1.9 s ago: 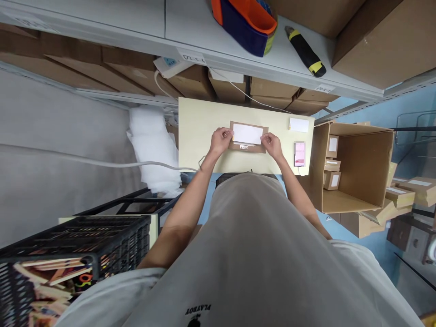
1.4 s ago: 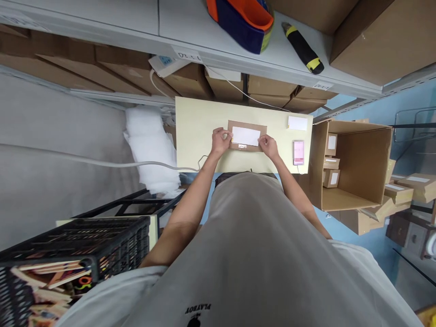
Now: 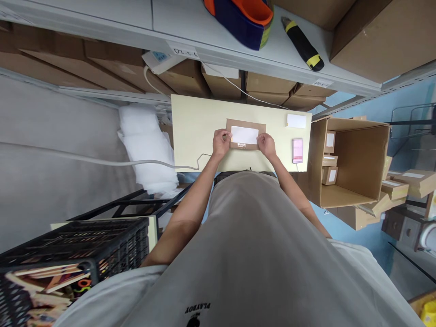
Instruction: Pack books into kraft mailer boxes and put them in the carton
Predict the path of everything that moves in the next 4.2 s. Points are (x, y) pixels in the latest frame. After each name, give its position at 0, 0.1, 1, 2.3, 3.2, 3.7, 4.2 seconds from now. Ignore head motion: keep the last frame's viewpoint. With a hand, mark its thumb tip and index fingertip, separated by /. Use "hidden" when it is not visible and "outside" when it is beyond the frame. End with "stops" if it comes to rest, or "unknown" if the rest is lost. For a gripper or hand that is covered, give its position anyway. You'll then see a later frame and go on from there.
small kraft mailer box: (245, 134) (245, 134) (245, 134) (245, 134) (245, 134) (244, 134) (248, 151)
white shipping label: (245, 135) (245, 135) (245, 135) (244, 135) (244, 136) (244, 134) (250, 145)
left hand: (229, 135)/(230, 135) (230, 135)/(230, 135) (234, 134)/(229, 135) (245, 144)/(244, 131) (243, 155)/(246, 138) (232, 150)/(221, 137) (230, 148)/(229, 147)
right hand: (258, 138)/(258, 140) (258, 138)/(257, 141) (251, 139)/(257, 140) (245, 142)/(243, 130) (256, 155)/(252, 139) (256, 152)/(257, 147) (268, 148)/(266, 154)

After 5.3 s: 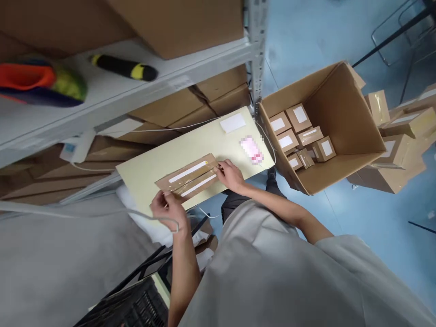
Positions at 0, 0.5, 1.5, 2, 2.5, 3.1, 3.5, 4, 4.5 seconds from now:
small kraft mailer box: (190, 180) (317, 147) (320, 152) (319, 148) hidden hidden hidden hidden hidden
white shipping label: (188, 172) (313, 137) (318, 152) (318, 149) hidden hidden hidden hidden hidden
right hand: (216, 167)/(215, 164) (337, 149)/(331, 147) (335, 155)/(336, 153) (327, 149)/(326, 149) (288, 154)/(285, 148) outside outside outside outside

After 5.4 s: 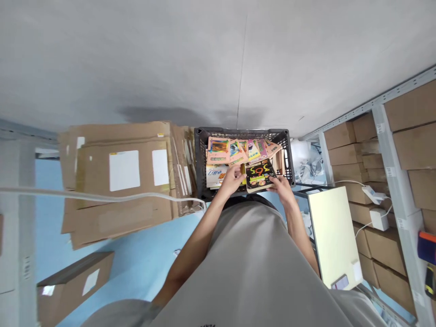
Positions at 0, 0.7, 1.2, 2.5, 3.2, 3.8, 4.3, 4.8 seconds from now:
black book with 365 on the cover: (260, 175) (319, 231) (368, 251) (391, 230) (384, 246) (389, 254) (391, 244) (391, 250)
right hand: (266, 176)/(271, 179) (328, 229)/(323, 227) (376, 270)/(365, 255) (389, 236)/(382, 233) (381, 242)/(373, 241) (392, 261)/(382, 256) (388, 247)/(378, 241) (400, 259)/(384, 251)

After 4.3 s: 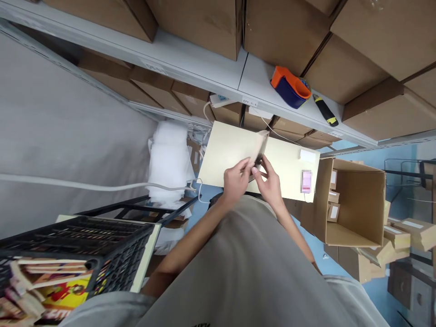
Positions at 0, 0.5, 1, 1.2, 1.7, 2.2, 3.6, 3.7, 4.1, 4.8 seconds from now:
black book with 365 on the cover: (258, 154) (260, 164) (256, 162) (258, 158) (260, 166) (254, 162) (260, 157) (262, 157) (267, 163) (264, 170)
left hand: (256, 163)/(256, 160) (245, 160)/(243, 156) (250, 167)/(244, 163) (255, 171)/(250, 165) (243, 161)/(239, 154) (248, 166)/(246, 164) (254, 168)/(249, 164) (257, 171)/(255, 165) (253, 161)/(250, 151) (249, 172)/(247, 168)
right hand: (254, 167)/(257, 158) (269, 167)/(264, 165) (271, 165)/(272, 157) (250, 174)/(254, 161) (269, 169)/(265, 166) (269, 167)/(272, 160) (259, 170)/(260, 160) (254, 171)/(257, 161) (274, 168)/(271, 164) (271, 180)/(270, 169)

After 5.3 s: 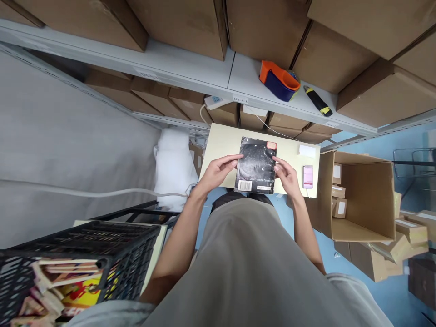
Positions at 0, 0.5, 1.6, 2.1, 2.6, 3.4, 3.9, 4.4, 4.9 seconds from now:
black book with 365 on the cover: (256, 165) (260, 164) (272, 162) (273, 167) (249, 169) (220, 143) stops
left hand: (238, 162)/(242, 154) (244, 163)/(241, 161) (288, 183)/(295, 179) (272, 166)/(269, 162) (255, 181)/(254, 170) (176, 179)/(177, 176) unknown
right hand: (275, 166)/(271, 157) (271, 168)/(269, 170) unknown

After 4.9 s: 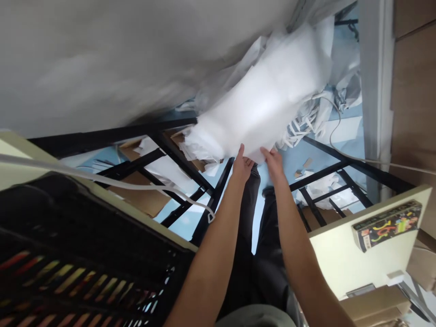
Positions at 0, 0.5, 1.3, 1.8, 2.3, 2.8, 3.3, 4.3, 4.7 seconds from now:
white foam wrapping sheet: (255, 118) (260, 141) (366, 254) (352, 244) (371, 264) (396, 296) (385, 277) (376, 265) (392, 279)
left hand: (243, 144)/(249, 147) (272, 160)/(276, 150) (387, 267)/(372, 252) (361, 247)/(359, 244) (381, 276)/(373, 275) (392, 304)/(378, 293) (354, 267)/(357, 262) (350, 258)/(357, 241) (362, 260)/(376, 250)
right hand: (260, 146)/(260, 147) (324, 172)/(343, 150) (381, 264)/(366, 268) (350, 255)/(360, 246) (356, 271)/(374, 260) (388, 296)/(378, 278) (393, 300)/(372, 274) (351, 255)/(363, 251) (357, 259)/(372, 260)

